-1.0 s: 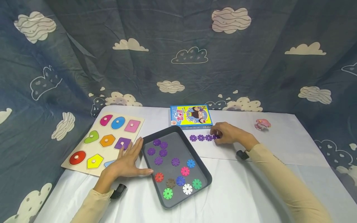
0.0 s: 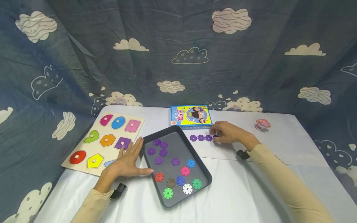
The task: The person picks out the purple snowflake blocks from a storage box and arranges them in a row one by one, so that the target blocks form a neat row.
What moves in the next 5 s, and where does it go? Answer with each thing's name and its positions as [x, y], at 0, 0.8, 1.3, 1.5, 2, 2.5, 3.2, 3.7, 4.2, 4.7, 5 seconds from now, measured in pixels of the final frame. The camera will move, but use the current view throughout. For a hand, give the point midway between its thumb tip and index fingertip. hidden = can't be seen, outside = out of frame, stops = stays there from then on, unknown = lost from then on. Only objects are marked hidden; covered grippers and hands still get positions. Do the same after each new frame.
purple snowflake block: [176, 162] [176, 162] [176, 162] [176, 162] [176, 162] [175, 161] [176, 161] [176, 161] [178, 151] [194, 137] [206, 134]
right hand: [216, 136] [198, 140] [186, 149] [183, 154] [180, 160] [180, 161] [181, 160] [181, 158] [182, 148] [199, 136] [212, 133]

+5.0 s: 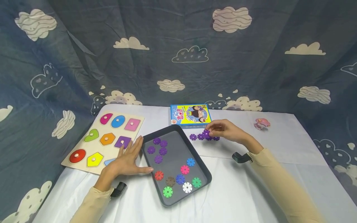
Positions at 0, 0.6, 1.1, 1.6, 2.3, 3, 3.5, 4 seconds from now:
purple snowflake block: [206, 133] [220, 134] [224, 135] stops
right hand: [212, 132] [226, 133] [230, 134] [230, 135] [229, 138] [229, 138] [227, 133] [215, 128]

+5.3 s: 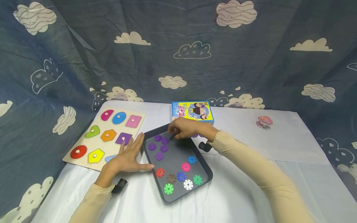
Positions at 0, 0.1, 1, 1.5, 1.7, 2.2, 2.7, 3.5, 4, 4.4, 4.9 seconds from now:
purple snowflake block: [164, 149] [164, 149] [164, 149] [164, 149] [164, 148] [164, 147] [167, 144] [178, 133] [199, 125] [214, 126] [225, 129]
right hand: [177, 136] [176, 138] [170, 148] [170, 149] [170, 149] [169, 148] [172, 145] [183, 134] [203, 127] [218, 126] [230, 129]

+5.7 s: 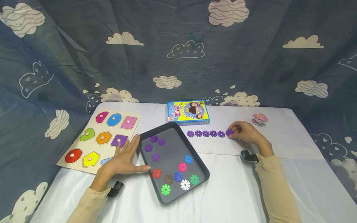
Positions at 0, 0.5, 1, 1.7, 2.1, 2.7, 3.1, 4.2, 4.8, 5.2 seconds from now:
right hand: [234, 133] [233, 134] [233, 135] [233, 135] [232, 133] [215, 130] [199, 130] [167, 142] stops

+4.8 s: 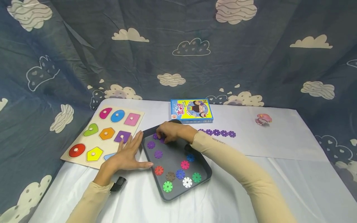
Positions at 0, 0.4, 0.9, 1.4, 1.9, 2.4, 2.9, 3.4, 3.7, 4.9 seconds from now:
purple snowflake block: [163, 139] [163, 139] [164, 138] [172, 133] [188, 126] [213, 126] [228, 127] [237, 131] [239, 132] [240, 133]
right hand: [168, 141] [168, 141] [169, 141] [176, 135] [192, 128] [216, 127] [231, 128] [240, 131] [242, 132] [242, 134]

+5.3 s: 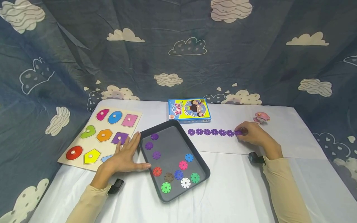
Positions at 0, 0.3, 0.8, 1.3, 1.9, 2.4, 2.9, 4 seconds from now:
right hand: [241, 134] [241, 134] [241, 134] [241, 134] [240, 133] [234, 130] [210, 124] [163, 134]

